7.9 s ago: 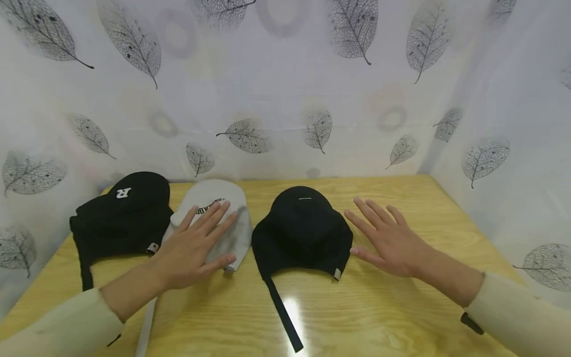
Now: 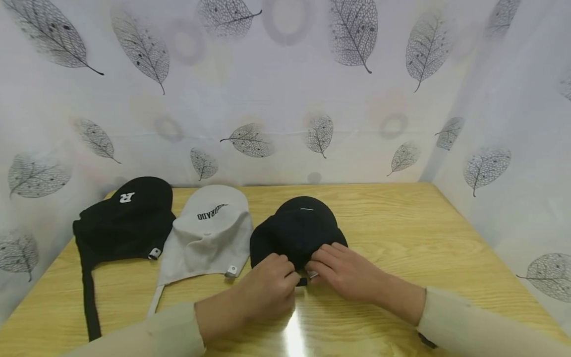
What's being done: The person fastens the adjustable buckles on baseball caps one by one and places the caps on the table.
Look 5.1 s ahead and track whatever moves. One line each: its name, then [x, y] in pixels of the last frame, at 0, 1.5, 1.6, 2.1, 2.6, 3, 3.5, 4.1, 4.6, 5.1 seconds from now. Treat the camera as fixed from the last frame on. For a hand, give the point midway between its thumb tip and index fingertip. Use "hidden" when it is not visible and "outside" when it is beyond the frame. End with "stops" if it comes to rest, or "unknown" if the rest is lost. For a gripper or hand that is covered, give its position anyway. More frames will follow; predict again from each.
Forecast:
left hand: [292, 287] [288, 275] [289, 275] [289, 275] [290, 277] [291, 280] stops

